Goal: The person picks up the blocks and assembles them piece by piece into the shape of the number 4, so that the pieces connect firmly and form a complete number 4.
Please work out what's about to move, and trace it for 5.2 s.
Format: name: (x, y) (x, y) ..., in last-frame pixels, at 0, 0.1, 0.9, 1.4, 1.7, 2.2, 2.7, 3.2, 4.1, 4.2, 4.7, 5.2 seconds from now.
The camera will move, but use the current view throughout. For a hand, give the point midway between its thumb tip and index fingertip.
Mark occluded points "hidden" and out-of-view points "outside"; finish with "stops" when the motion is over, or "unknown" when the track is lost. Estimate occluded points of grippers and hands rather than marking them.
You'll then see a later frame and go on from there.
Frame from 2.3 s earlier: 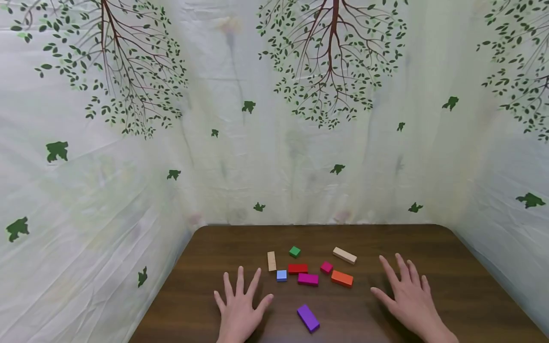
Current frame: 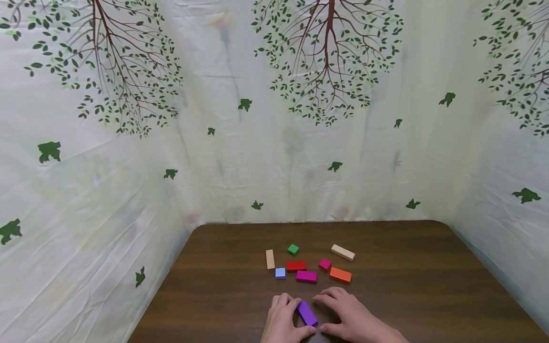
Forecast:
right hand: (307, 312) (307, 312) (300, 313) (304, 311) (306, 308) (305, 307) (307, 307) (305, 279) (301, 278) (302, 278) (303, 280) (303, 275)

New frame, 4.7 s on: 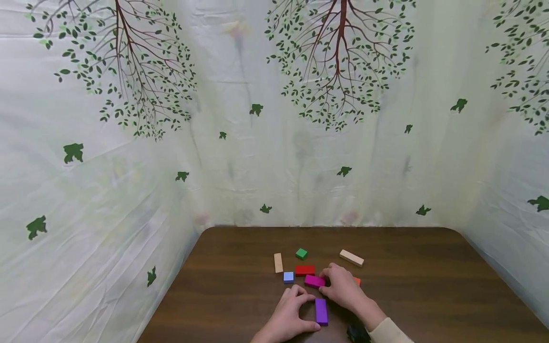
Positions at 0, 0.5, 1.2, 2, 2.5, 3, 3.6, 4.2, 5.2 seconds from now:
right hand: (311, 285) (311, 279) (311, 269) (313, 267) (310, 274) (308, 282) (308, 288) (307, 288) (318, 268)

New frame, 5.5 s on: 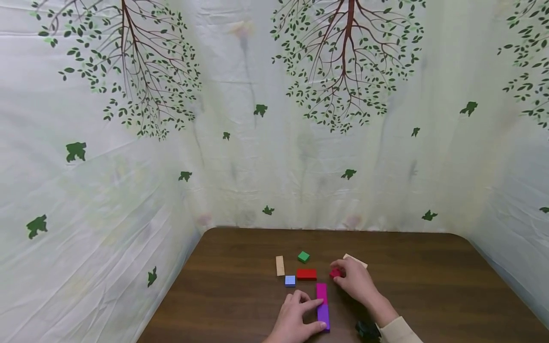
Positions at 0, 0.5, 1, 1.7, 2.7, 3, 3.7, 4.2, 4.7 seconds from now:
small pink square block: (335, 273) (335, 274) (336, 273) (335, 271) (324, 276) stops
right hand: (324, 272) (324, 275) (324, 274) (324, 270) (315, 275) (313, 276) (312, 278) (312, 278) (315, 272)

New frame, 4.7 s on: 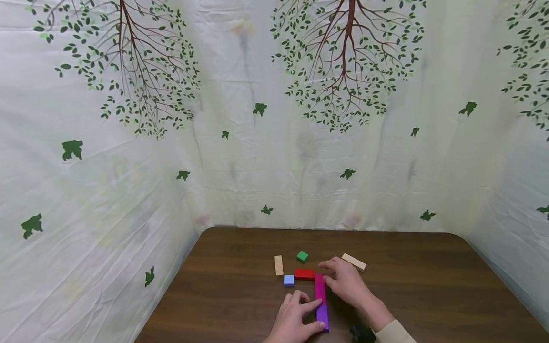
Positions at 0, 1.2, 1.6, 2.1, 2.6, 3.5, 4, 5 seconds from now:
orange rectangular block: hidden (350, 285) (351, 285) (351, 285) (351, 285) (345, 280) (338, 277) (334, 279)
right hand: (314, 272) (337, 285) (337, 286) (337, 287) (337, 286) (331, 281) (324, 279) (321, 281)

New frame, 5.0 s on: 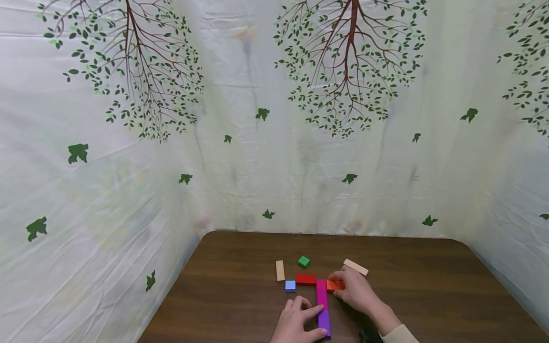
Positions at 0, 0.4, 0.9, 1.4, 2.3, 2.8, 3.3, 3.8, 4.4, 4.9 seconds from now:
right hand: (323, 287) (322, 286) (323, 286) (333, 275) (353, 268) (353, 272) (354, 272) (354, 271) (351, 266) (346, 257)

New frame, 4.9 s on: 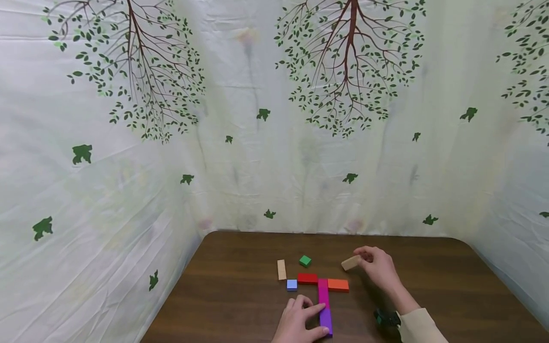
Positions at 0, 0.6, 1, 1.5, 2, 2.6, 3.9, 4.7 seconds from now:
long natural wood block: (352, 262) (343, 260) (336, 258) (329, 258) (324, 261) (322, 268) stops
right hand: (347, 256) (339, 251) (331, 247) (322, 247) (315, 249) (314, 257) (312, 260) (324, 263)

